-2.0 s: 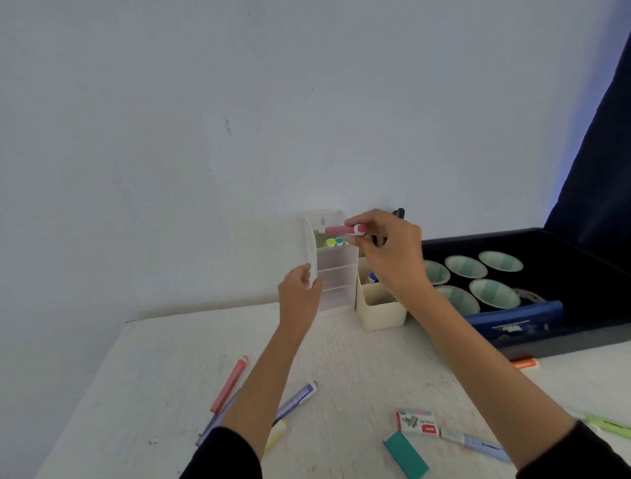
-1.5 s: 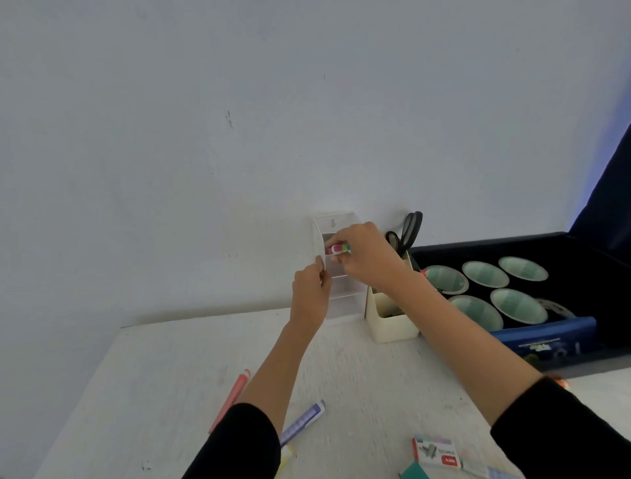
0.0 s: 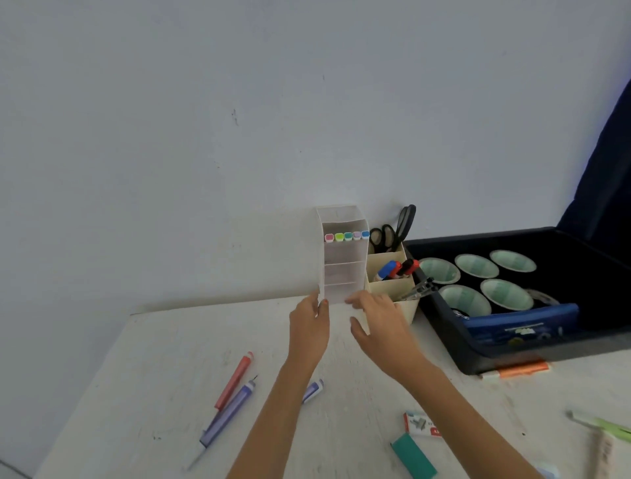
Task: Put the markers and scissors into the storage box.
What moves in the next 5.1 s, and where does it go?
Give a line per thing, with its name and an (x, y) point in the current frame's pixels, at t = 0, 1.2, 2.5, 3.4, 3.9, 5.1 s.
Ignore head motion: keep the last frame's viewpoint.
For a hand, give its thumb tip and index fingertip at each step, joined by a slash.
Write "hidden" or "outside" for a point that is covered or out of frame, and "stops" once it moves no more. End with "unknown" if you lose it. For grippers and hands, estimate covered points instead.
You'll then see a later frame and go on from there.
purple marker: (312, 391) (347, 316) (331, 260) stops
yellow marker: (280, 434) (280, 434) (280, 434) (257, 450) (357, 300) (339, 261)
left hand: (323, 297)/(321, 292) (286, 322)/(292, 314) (303, 249)/(318, 250) (200, 372)/(234, 364) (267, 320)/(289, 318) (311, 248)/(329, 249)
right hand: (349, 313)/(344, 295) (360, 306)/(362, 301) (329, 268)/(326, 252) (279, 448)/(277, 428) (372, 303)/(376, 281) (334, 266)/(328, 253)

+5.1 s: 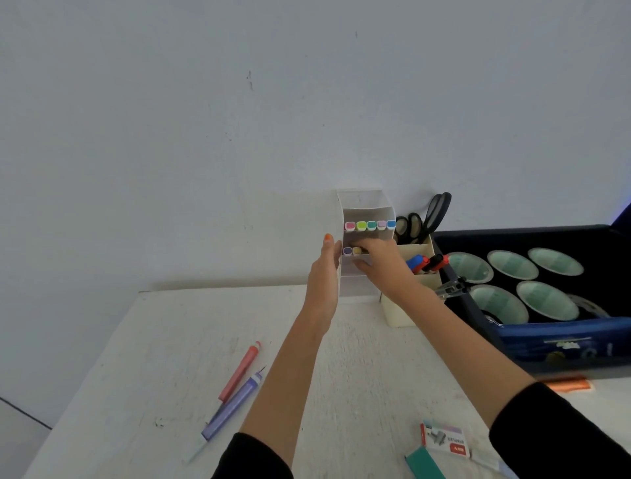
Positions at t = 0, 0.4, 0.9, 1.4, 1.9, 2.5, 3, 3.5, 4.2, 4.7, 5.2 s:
purple marker: (229, 411) (229, 411) (229, 411) (238, 423) (351, 334) (380, 254) (367, 251) stops
coral red marker: (238, 375) (238, 375) (238, 375) (238, 375) (238, 375) (238, 375) (238, 375) (238, 375) (231, 385) (274, 338) (419, 249)
left hand: (328, 237)/(348, 238) (299, 280)/(312, 272) (191, 373)/(217, 354) (143, 395)/(184, 374) (258, 336)/(288, 330) (338, 237)/(351, 241) (338, 234)/(354, 238) (304, 266)/(316, 263) (150, 335)/(191, 328) (265, 355)/(275, 347) (335, 259)/(335, 254)
right hand: (353, 256)/(346, 242) (342, 288)/(340, 263) (244, 381)/(266, 352) (265, 396)/(269, 385) (380, 319)/(379, 310) (383, 261)/(377, 239) (360, 261)/(359, 239) (343, 287)/(340, 264) (234, 356)/(259, 341) (287, 313)/(293, 299) (430, 257)/(427, 246)

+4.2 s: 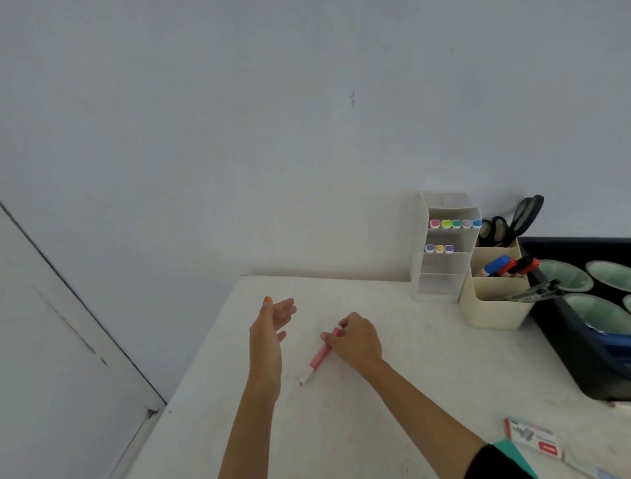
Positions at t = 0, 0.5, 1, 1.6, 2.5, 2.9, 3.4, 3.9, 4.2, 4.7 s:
coral red marker: (321, 355) (367, 313) (512, 240) (459, 249) stops
beige marker: hidden hidden outside outside outside outside outside (579, 294) (512, 245) (482, 248)
left hand: (269, 300)/(296, 299) (354, 331)/(362, 326) (422, 251)/(419, 249) (425, 231)/(441, 239) (544, 336)/(567, 334) outside outside (497, 323)/(497, 310) (428, 256)/(416, 241) (437, 240)/(439, 234)
right hand: (322, 333)/(341, 325) (376, 296)/(379, 286) (523, 251)/(520, 240) (461, 254)/(454, 242) (620, 363)/(601, 350) outside outside (589, 280)/(590, 266) (510, 251)/(505, 239) (478, 254)/(474, 241)

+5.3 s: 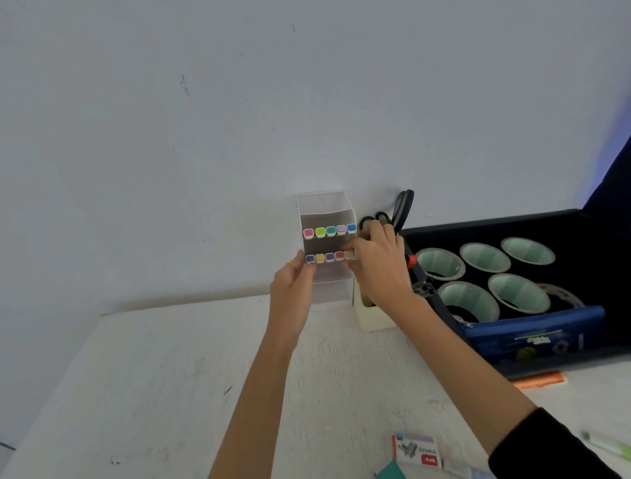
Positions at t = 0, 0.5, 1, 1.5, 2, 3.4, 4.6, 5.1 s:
lime green marker: (609, 444) (609, 444) (609, 444) (623, 445) (570, 380) hidden hidden hidden
light blue marker: (471, 471) (471, 471) (471, 471) (510, 447) (491, 367) (314, 289) (332, 279) (335, 280)
left hand: (313, 251)/(314, 241) (392, 307)/(402, 295) outside/(582, 472) outside/(591, 473) (573, 406)/(562, 385) (327, 291)/(320, 279) (324, 281)/(322, 268) (331, 283)/(336, 273)
right hand: (347, 254)/(345, 239) (446, 308)/(434, 298) outside outside outside/(630, 383) (353, 287)/(344, 276) (353, 290)/(341, 267) (353, 291)/(341, 266)

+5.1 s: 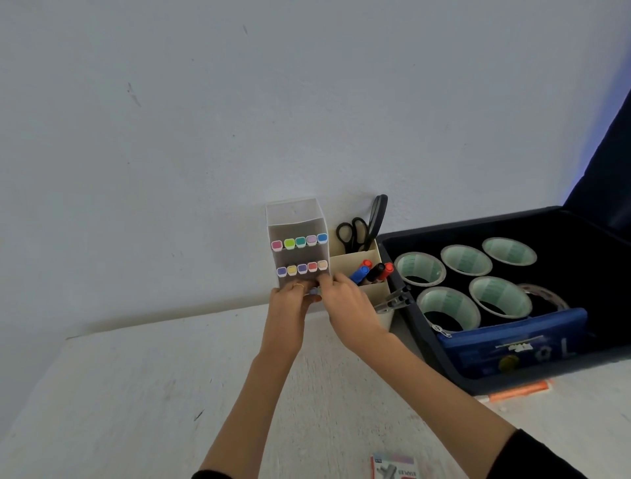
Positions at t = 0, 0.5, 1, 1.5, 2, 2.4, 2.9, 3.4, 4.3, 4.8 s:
orange marker: (515, 392) (515, 392) (508, 396) (509, 421) (368, 389) (306, 294) stops
white and red staple box: (393, 468) (393, 468) (393, 468) (393, 468) (393, 468) (393, 468) (393, 468) (393, 468) (394, 471) (319, 362)
small teal box: outside outside outside outside outside outside outside outside outside (281, 439)
left hand: (307, 295)/(313, 284) (335, 320)/(330, 295) (398, 410)/(409, 403) (406, 435)/(418, 431) (331, 385)/(338, 373) (276, 301)/(270, 282) (282, 290)/(286, 278) (291, 325)/(290, 303) outside (303, 452)/(265, 414)
right hand: (330, 302)/(317, 276) (391, 376)/(377, 369) (532, 433)/(502, 395) (531, 427)/(505, 398) (394, 397)/(398, 368) (309, 309)/(304, 291) (305, 298)/(296, 287) (321, 331)/(311, 299) outside/(396, 451) (319, 375)/(326, 358)

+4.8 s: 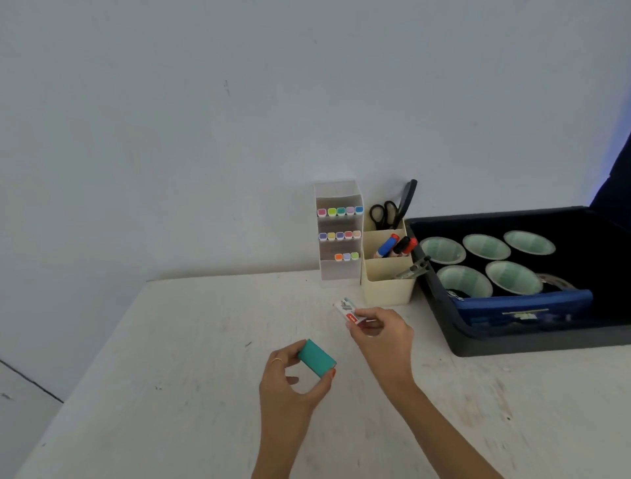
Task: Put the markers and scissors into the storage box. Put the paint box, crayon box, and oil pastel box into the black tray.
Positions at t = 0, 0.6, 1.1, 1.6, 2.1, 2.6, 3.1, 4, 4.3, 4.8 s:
white and red staple box: (349, 311) (330, 278) (328, 272) (328, 272) (328, 272) (328, 272) (328, 272) hidden hidden hidden
small teal box: (317, 359) (278, 328) (323, 290) (346, 272) (343, 273) (342, 269) (342, 269) hidden hidden hidden
left hand: (332, 370)/(305, 338) (295, 344)/(274, 320) (331, 308)/(318, 280) (315, 273)/(320, 269) (305, 271)/(322, 271) (330, 288)/(342, 280) outside outside outside outside
right hand: (348, 321)/(355, 309) (325, 278)/(327, 269) (334, 296)/(325, 296) (350, 277)/(358, 274) (352, 269)/(340, 278) (368, 298)/(351, 296) outside outside outside outside

